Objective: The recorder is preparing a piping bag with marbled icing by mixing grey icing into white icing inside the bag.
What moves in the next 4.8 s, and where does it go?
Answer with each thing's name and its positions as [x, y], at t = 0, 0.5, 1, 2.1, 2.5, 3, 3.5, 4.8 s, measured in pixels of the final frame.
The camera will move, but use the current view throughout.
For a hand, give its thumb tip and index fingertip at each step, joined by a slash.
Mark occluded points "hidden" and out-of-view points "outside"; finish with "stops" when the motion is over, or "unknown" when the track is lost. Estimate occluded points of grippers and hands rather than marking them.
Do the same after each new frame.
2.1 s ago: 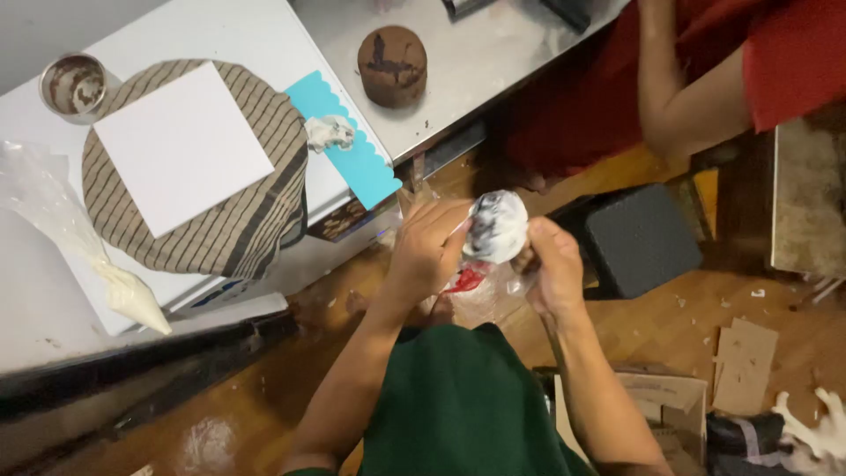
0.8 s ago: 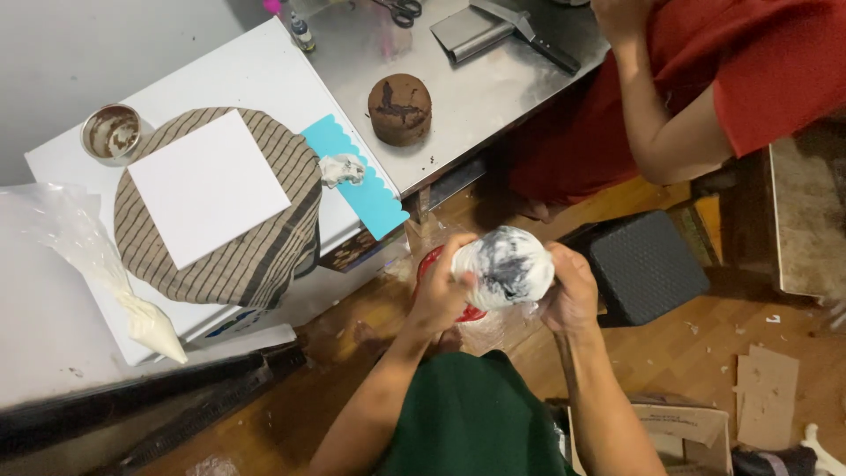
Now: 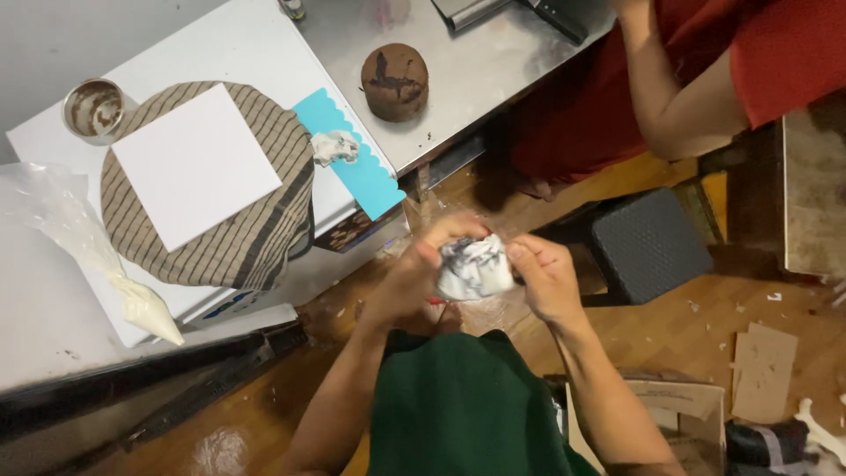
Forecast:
piping bag with grey and white marbled icing: [473, 268] [482, 274] [469, 282] [447, 311] [456, 289] [398, 253] [392, 247] [359, 253]
left hand: [469, 250]/[473, 231] [461, 267]/[478, 260] [468, 257]/[467, 255] [418, 241]/[429, 280] [364, 222]/[386, 260] [368, 245]/[377, 238] [382, 247]/[390, 231] [377, 266]/[359, 244]
right hand: [512, 247]/[504, 263] [518, 247]/[510, 262] [490, 267]/[487, 268] [432, 267]/[450, 268] [421, 245]/[443, 252] [385, 199]/[412, 229] [381, 188]/[401, 216] [388, 228]/[396, 247]

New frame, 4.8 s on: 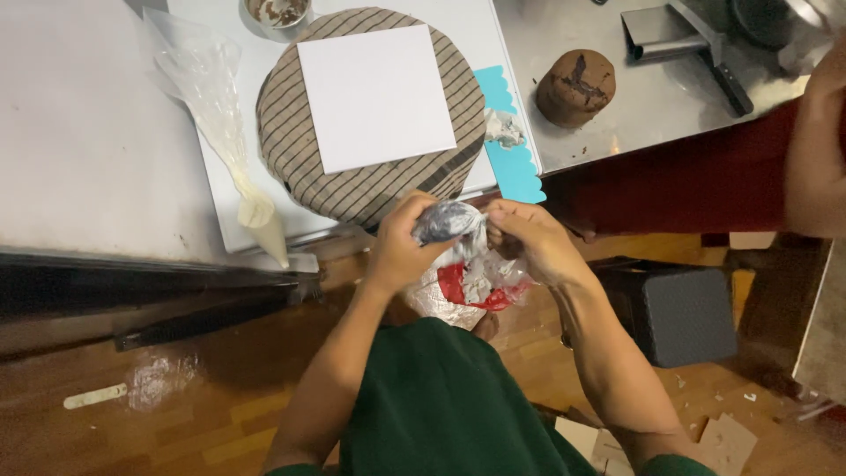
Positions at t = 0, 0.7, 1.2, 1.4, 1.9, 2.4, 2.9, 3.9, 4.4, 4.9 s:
piping bag with grey and white marbled icing: [451, 223] [475, 254] [474, 269] [476, 263] [464, 257] [479, 248] [511, 234] [518, 215] [525, 217] [528, 239]
left hand: [463, 242]/[449, 214] [479, 245]/[480, 219] [477, 234]/[487, 237] [486, 215]/[483, 219] [476, 248]/[479, 236] [460, 234]/[469, 232] [503, 254]/[470, 237] [459, 240]/[452, 216] [470, 222]/[490, 234] [435, 239]/[427, 236]
right hand: [494, 210]/[494, 231] [493, 227]/[490, 238] [481, 246]/[490, 239] [479, 235]/[484, 227] [479, 222]/[476, 227] [516, 209]/[504, 222] [559, 203]/[548, 218] [582, 198]/[581, 228] [579, 194]/[552, 187] [597, 231]/[577, 251]

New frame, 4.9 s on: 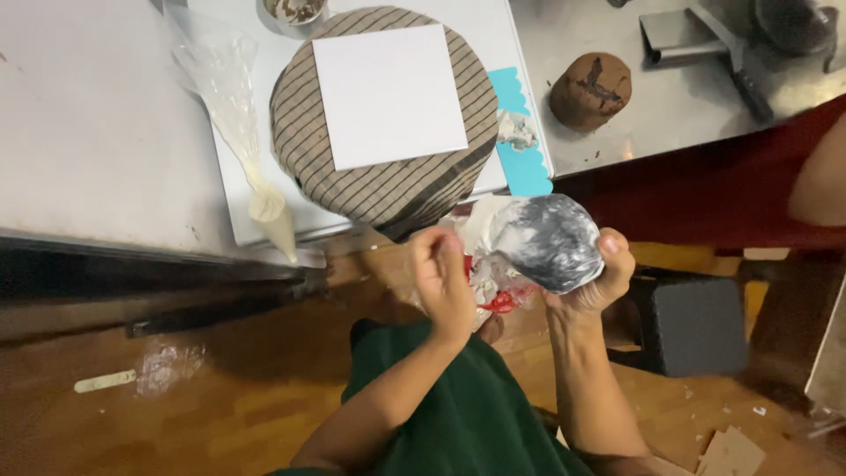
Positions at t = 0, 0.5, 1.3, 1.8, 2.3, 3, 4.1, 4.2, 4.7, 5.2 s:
piping bag with grey and white marbled icing: [539, 241] [578, 248] [553, 242] [562, 232] [568, 231] [566, 224] [536, 241] [538, 249] [550, 285] [522, 246]
left hand: [444, 238]/[436, 234] [548, 268]/[539, 265] [499, 281]/[508, 247] [504, 242]/[512, 206] [486, 228]/[481, 192] [487, 244]/[488, 242] [527, 259]/[501, 215] [529, 266]/[505, 246] [533, 279]/[543, 271] [485, 232]/[483, 235]
right hand: [611, 236]/[589, 255] [596, 241]/[592, 261] [626, 213]/[601, 220] [617, 196]/[596, 197] [629, 196]/[611, 194] [639, 189]/[608, 192] [585, 205]/[572, 226] [576, 206]/[565, 231] [579, 225]/[587, 248] [558, 200]/[547, 224]

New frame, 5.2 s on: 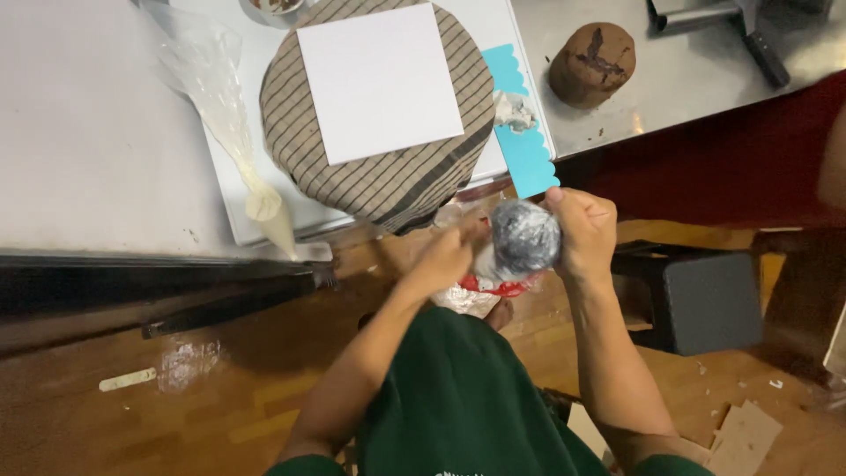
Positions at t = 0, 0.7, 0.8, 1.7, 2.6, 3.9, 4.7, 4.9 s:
piping bag with grey and white marbled icing: [521, 239] [547, 247] [533, 251] [487, 259] [538, 254] [506, 275] [528, 244] [521, 247]
left hand: [483, 227]/[482, 229] [520, 256]/[503, 256] [504, 250]/[488, 250] [489, 256]/[460, 249] [515, 263]/[498, 258] [493, 237]/[503, 241] [505, 248]/[480, 254] [494, 255]/[477, 258]
right hand: [556, 192]/[545, 216] [595, 199]/[576, 213] [592, 213]/[577, 231] [512, 219]/[531, 249] [578, 197]/[575, 230] [528, 215]/[538, 245] [571, 177]/[559, 203] [564, 183]/[557, 217]

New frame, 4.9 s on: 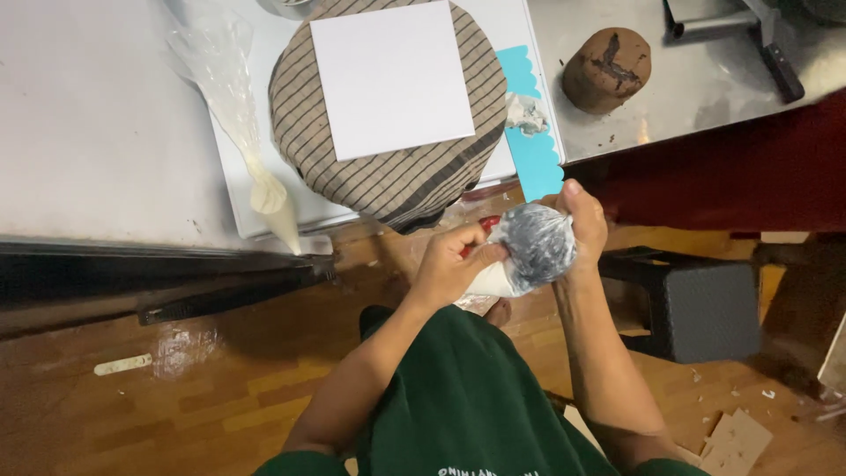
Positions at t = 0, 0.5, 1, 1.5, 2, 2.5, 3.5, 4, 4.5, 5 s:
piping bag with grey and white marbled icing: [530, 249] [510, 271] [510, 241] [506, 235] [515, 226] [503, 226] [537, 226] [508, 226] [509, 250] [503, 264]
left hand: [502, 255]/[485, 258] [499, 277]/[477, 287] [507, 273]/[472, 263] [485, 241]/[474, 243] [462, 226]/[465, 237] [434, 205]/[464, 226] [408, 229]/[492, 241] [482, 233]/[473, 213] [515, 244]/[500, 229] [518, 252]/[488, 238]
right hand: [575, 186]/[568, 219] [516, 194]/[526, 226] [549, 183]/[547, 220] [557, 183]/[540, 194] [573, 181]/[550, 179] [562, 179]/[539, 177] [579, 172]/[552, 180] [551, 181]/[533, 182] [524, 195]/[524, 230] [522, 201]/[535, 234]

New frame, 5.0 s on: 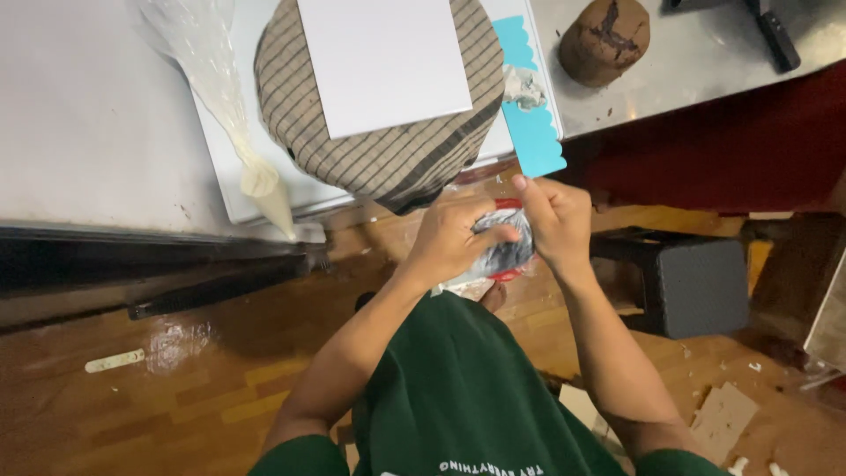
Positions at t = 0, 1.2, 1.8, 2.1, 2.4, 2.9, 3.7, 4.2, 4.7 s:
piping bag with grey and white marbled icing: [502, 246] [496, 240] [501, 243] [499, 245] [501, 238] [506, 244] [522, 209] [528, 215] [500, 233]
left hand: [518, 233]/[486, 220] [496, 228]/[486, 223] [517, 244]/[510, 228] [506, 242]/[496, 229] [516, 266]/[495, 231] [512, 234]/[506, 233] [522, 240]/[512, 188] [511, 236]/[510, 217] [484, 216]/[461, 224]
right hand: [521, 181]/[534, 215] [489, 201]/[503, 217] [496, 205]/[493, 211] [491, 201]/[494, 215] [490, 198]/[487, 215] [503, 192]/[515, 216] [583, 138]/[570, 182] [580, 142]/[568, 180] [541, 175]/[530, 211]

